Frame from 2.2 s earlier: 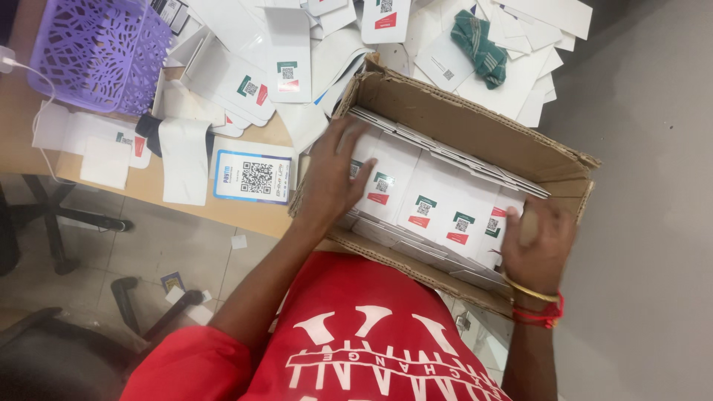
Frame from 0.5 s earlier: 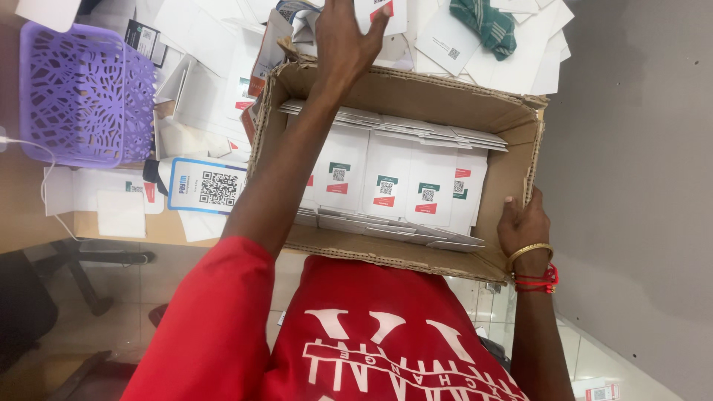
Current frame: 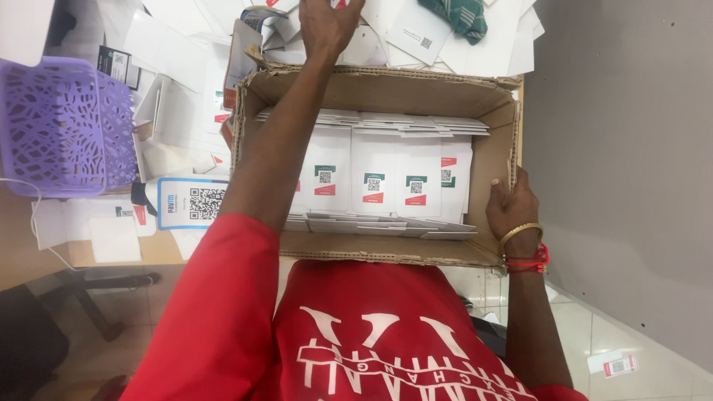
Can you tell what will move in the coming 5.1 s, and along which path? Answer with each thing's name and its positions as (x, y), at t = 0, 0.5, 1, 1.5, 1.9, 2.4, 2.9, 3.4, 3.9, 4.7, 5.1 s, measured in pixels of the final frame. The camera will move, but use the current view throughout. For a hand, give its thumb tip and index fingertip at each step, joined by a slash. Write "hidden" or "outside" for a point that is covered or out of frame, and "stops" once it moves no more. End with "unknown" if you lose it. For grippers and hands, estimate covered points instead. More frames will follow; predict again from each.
white QR code stand: (344, 3) (400, 75) (477, 174) (448, 178) (437, 179) (434, 174) (440, 176) stops
right hand: (496, 181)/(512, 167) (485, 172)/(503, 155) (507, 169)/(524, 131) (458, 194)/(468, 169) (457, 200)/(448, 193) (430, 210)/(417, 202) (433, 207)/(426, 206) (428, 212)/(432, 213) (430, 215)/(433, 218) stops

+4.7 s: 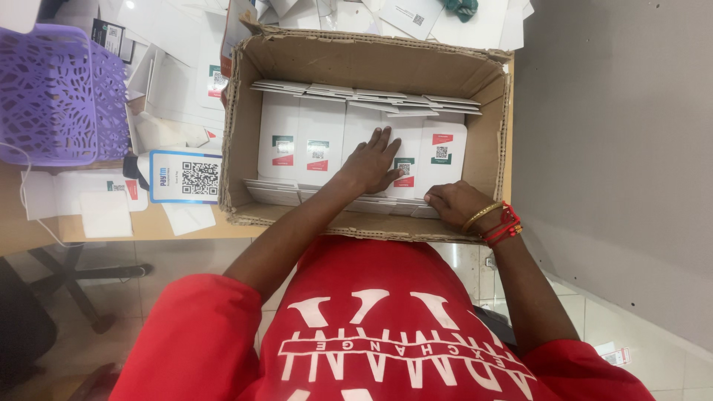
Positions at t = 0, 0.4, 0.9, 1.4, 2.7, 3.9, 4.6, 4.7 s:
white QR code stand: hidden hidden hidden hidden outside hidden (442, 159) (442, 160)
left hand: (402, 172)/(397, 140) (398, 155)/(402, 125) (398, 156)/(407, 120) (399, 154)/(407, 115) outside unknown
right hand: (428, 196)/(431, 201) (428, 193)/(430, 200) (428, 192)/(430, 197) (429, 192)/(429, 197) (447, 156)/(445, 151) (460, 145)/(461, 132) (466, 211)/(441, 180) (461, 202)/(437, 179)

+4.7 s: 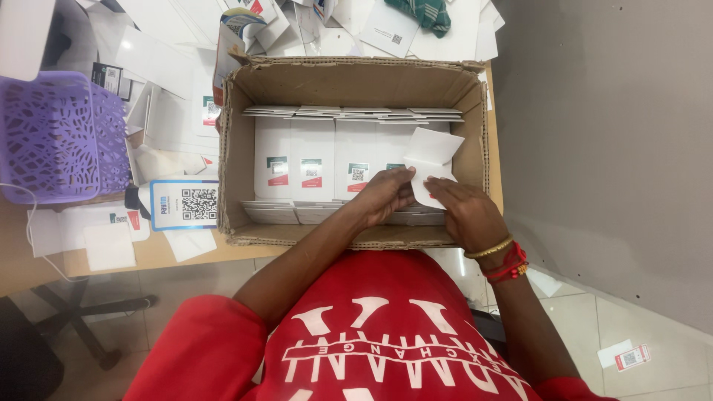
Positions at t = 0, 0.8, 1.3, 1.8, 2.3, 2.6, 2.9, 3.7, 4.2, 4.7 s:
white QR code stand: (431, 165) (432, 162) (430, 157) (430, 153) (431, 150) (433, 153) (437, 153) (435, 160) stops
left hand: (412, 167)/(421, 174) (417, 199)/(408, 168) (413, 191)/(411, 169) (416, 212)/(421, 198) (417, 213)/(419, 197) (421, 215)/(418, 199) (423, 216)/(419, 200) (363, 208)/(362, 189) (343, 216)/(346, 195) (341, 215)/(347, 195)
right hand: (453, 204)/(428, 183) (437, 212)/(430, 177) (453, 203)/(431, 174) (436, 192)/(425, 166) (422, 186)/(414, 164) (415, 181)/(414, 137) (413, 181)/(421, 127) (402, 175)/(407, 150) (373, 218)/(375, 199) (370, 217)/(374, 200)

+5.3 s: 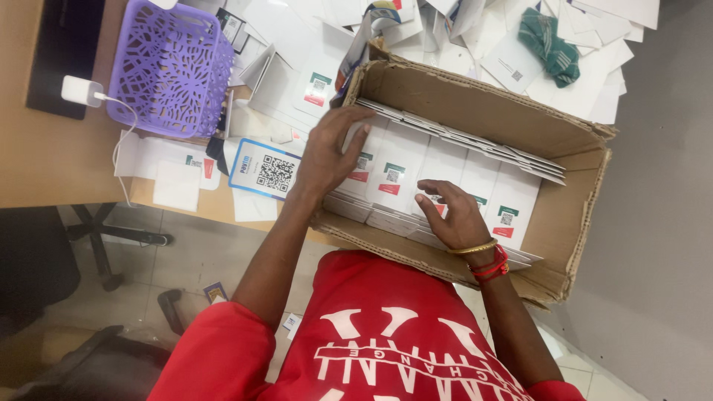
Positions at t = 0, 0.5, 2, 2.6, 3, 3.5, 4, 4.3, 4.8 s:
white QR code stand: (271, 80) (260, 75) (410, 169) (383, 166) (407, 132) (372, 126) (366, 132) stops
left hand: (365, 130)/(369, 114) (249, 88)/(247, 79) (362, 136)/(366, 120) (376, 150)/(364, 114) (334, 137)/(328, 111) (341, 150)/(344, 134) (346, 154)/(350, 142) stops
right hand: (418, 199)/(420, 186) (422, 192)/(422, 189) (455, 194)/(460, 189) (407, 207)/(410, 194) (406, 177)/(419, 160) (384, 160)/(392, 145) (382, 159)/(384, 148) stops

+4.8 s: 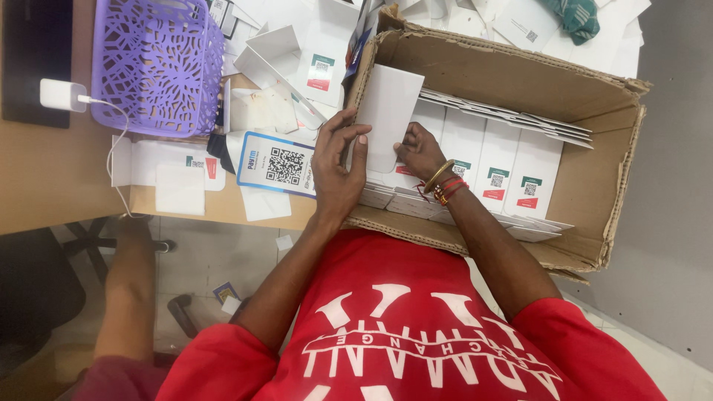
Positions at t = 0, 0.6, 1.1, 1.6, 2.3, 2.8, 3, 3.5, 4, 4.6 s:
white QR code stand: (277, 66) (277, 66) (282, 93) (404, 107) (471, 128) (449, 135) (453, 133) (452, 126) stops
left hand: (360, 137)/(365, 127) (325, 117)/(282, 103) (284, 133)/(281, 112) (349, 143)/(363, 123) (415, 145)/(408, 95) (407, 167)/(402, 115) (405, 169)/(405, 118) (405, 165)/(408, 124) (405, 165)/(402, 123) (380, 178)/(401, 123)
right hand: (395, 146)/(395, 134) (405, 144)/(410, 129) (413, 141)/(419, 127) (447, 126)/(436, 105) (470, 123)/(475, 108) (446, 130)/(449, 113) (448, 128)/(453, 114) (445, 133)/(449, 126) stops

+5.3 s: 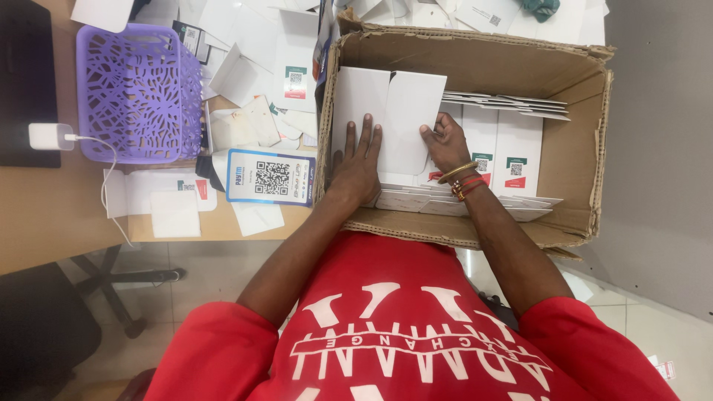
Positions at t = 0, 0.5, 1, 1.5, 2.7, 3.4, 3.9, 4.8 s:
white QR code stand: (297, 63) (297, 63) (297, 63) (297, 63) (463, 140) (456, 129) (450, 131) (448, 125)
white QR code stand: (237, 77) (237, 77) (236, 77) (232, 53) (226, 73) stops
left hand: (365, 178)/(377, 125) (380, 151)/(367, 118) (228, 83)/(220, 64) (202, 42)/(204, 31) (447, 94)/(451, 84) (407, 145)/(411, 71) (405, 151)/(412, 75) (407, 164)/(425, 94)
right hand: (422, 127)/(424, 120) (449, 122)/(458, 112) (482, 139)/(485, 131) (478, 146)/(480, 138) (496, 146)/(488, 120) (480, 103)/(477, 93) (468, 115)/(494, 103) (461, 129)/(467, 121)

